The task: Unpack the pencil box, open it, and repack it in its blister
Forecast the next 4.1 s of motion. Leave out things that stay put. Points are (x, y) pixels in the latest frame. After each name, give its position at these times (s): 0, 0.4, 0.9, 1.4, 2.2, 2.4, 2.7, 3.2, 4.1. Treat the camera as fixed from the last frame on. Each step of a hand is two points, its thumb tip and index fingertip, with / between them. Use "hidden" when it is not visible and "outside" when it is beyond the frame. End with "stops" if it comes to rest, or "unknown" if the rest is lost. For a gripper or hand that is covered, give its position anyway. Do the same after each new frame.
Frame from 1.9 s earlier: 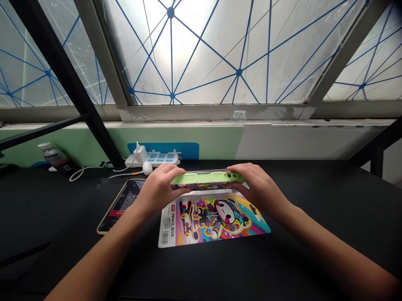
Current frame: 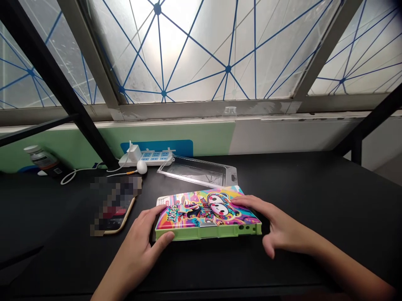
green cartoon pencil box: (207, 220) (209, 216) (207, 222) (198, 222) (199, 221) (203, 219) (206, 217) (208, 217) (212, 195)
left hand: (169, 228)/(166, 206) (172, 229)/(173, 213) (171, 229)/(170, 205) (174, 239)/(158, 195) (162, 226)/(162, 202) (167, 230)/(164, 202) (158, 224)/(163, 204) (173, 177)/(175, 169) (187, 217)/(193, 177)
right hand: (259, 254)/(233, 202) (241, 210)/(237, 209) (234, 207)/(233, 199) (198, 207)/(199, 207) (216, 273)/(209, 261) (244, 294)/(229, 233) (252, 265)/(238, 206) (238, 232)/(232, 201) (240, 208)/(242, 181)

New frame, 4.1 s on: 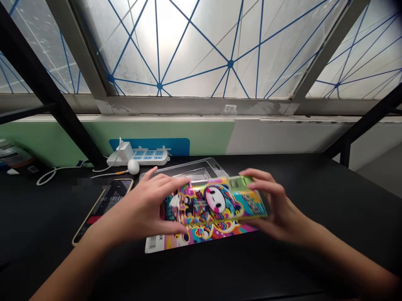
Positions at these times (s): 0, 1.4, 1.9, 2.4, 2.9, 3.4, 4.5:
green cartoon pencil box: (212, 202) (184, 177) (184, 178) (183, 189) (183, 191) (184, 192) (194, 196)
colorful printed backing card: (202, 229) (201, 217) (217, 237) (255, 201) (264, 196) stops
clear plastic blister tray: (192, 171) (187, 179) (187, 179) (185, 191) (186, 193) (186, 194) (196, 197)
left hand: (185, 227)/(192, 181) (183, 192)/(178, 172) (182, 191)/(180, 174) (184, 192)/(182, 188) (184, 195)/(185, 182) (184, 195)/(186, 182) (199, 206)/(198, 189)
right hand: (243, 215)/(246, 187) (201, 246)/(190, 206) (204, 220)/(208, 214) (235, 183)/(248, 190) (228, 180)/(231, 184) (234, 178)/(240, 182) (229, 179)/(233, 183)

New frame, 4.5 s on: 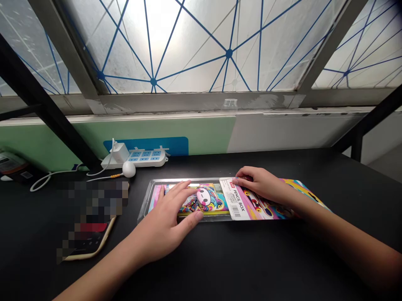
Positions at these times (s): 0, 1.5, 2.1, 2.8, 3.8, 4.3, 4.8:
green cartoon pencil box: (193, 201) hidden hidden (202, 194) (203, 190) (204, 192) (194, 199)
colorful printed backing card: (273, 199) (204, 204) (212, 204) (202, 210) (203, 186) (204, 199) (205, 197)
clear plastic blister tray: (195, 201) hidden hidden (202, 196) (204, 190) (206, 192) (193, 197)
left hand: (199, 212)/(198, 192) (153, 171)/(160, 166) (185, 196)/(176, 174) (194, 217)/(187, 186) (179, 202)/(192, 178) (184, 201)/(181, 185) (188, 221)/(189, 198)
right hand: (232, 180)/(237, 184) (175, 191)/(177, 177) (234, 200)/(237, 183) (238, 205)/(237, 203) (231, 198)/(230, 166) (233, 197)/(229, 182) (216, 221)/(202, 201)

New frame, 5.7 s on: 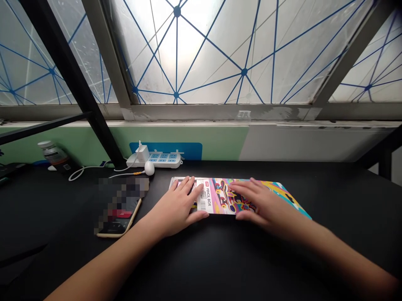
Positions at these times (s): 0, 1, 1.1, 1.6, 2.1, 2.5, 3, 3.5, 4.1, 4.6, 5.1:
green cartoon pencil box: (193, 207) (202, 194) (201, 194) (198, 188) (205, 189) (215, 189) (211, 189) (212, 189) (208, 189) (223, 211) (222, 233)
colorful printed backing card: (251, 198) (271, 199) (271, 198) (322, 232) (234, 247) (232, 237) (223, 235) (226, 214) stops
clear plastic blister tray: (188, 201) (203, 194) (204, 195) (202, 189) (209, 190) (220, 190) (215, 190) (215, 191) (210, 198) (211, 188) (211, 188)
left hand: (207, 214)/(203, 186) (207, 212)/(202, 185) (207, 211)/(202, 185) (198, 196)/(196, 182) (196, 194)/(195, 182) (206, 197)/(204, 184) (199, 196)/(199, 182) (194, 192)/(193, 177) (192, 189)/(190, 168) (193, 213)/(203, 205) (185, 249)/(184, 211)
right hand: (235, 212)/(227, 187) (235, 215)/(221, 192) (239, 210)/(221, 192) (298, 231)/(268, 207) (188, 278)/(177, 233) (187, 257)/(176, 234) (174, 248)/(171, 225) (228, 191)/(228, 181) (230, 198)/(230, 180) (271, 220)/(260, 208) (263, 255)/(252, 225)

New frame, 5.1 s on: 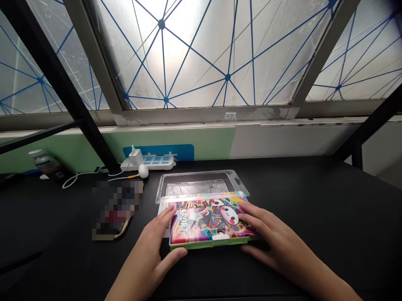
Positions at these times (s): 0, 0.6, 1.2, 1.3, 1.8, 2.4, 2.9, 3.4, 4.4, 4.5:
green cartoon pencil box: (210, 225) (212, 220) (216, 228) (217, 226) (218, 227) (215, 224) (209, 225) (204, 219) (208, 217) (207, 217)
left hand: (177, 243)/(176, 209) (176, 243)/(169, 202) (176, 244)/(167, 202) (177, 245)/(171, 204) (178, 242)/(179, 217) (175, 233)/(171, 211) (180, 248)/(173, 207) (174, 237)/(167, 202) (160, 234)/(165, 208) (160, 231)/(165, 208)
right hand: (246, 242)/(236, 216) (249, 237)/(231, 201) (256, 200)/(249, 198) (257, 214)/(249, 204) (252, 228)/(246, 207) (244, 210)/(241, 195) (224, 213)/(219, 206) (202, 208)/(204, 206) (254, 296)/(242, 254) (262, 285)/(243, 240)

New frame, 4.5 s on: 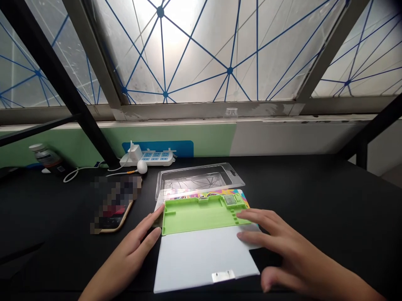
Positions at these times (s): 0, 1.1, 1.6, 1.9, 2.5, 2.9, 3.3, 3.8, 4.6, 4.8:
green cartoon pencil box: (204, 214) (204, 198) (196, 177) (198, 179) (196, 178) (187, 177) (187, 177) (184, 186) (188, 192) (189, 193)
colorful printed backing card: (201, 193) (201, 193) (201, 193) (201, 193) (207, 213) (213, 219) (215, 236) (254, 197) (263, 200) (261, 199)
clear plastic blister tray: (198, 180) (198, 180) (198, 180) (198, 180) (200, 179) (190, 179) (190, 178) (188, 186) (192, 192) (192, 193)
left hand: (156, 226)/(162, 204) (170, 219)/(162, 187) (172, 190)/(170, 176) (182, 193)/(179, 176) (193, 191)/(187, 174) (182, 188)/(177, 175) (181, 187)/(178, 174) (181, 188)/(178, 182) (183, 192)/(187, 184) (183, 192)/(187, 183)
right hand: (256, 282)/(239, 238) (249, 207)/(244, 186) (226, 184)/(222, 172) (226, 191)/(219, 180) (217, 249)/(203, 209) (216, 210)/(221, 203) (216, 213)/(224, 208) (243, 177)/(255, 187) (240, 181)/(243, 185) (236, 183)/(233, 179)

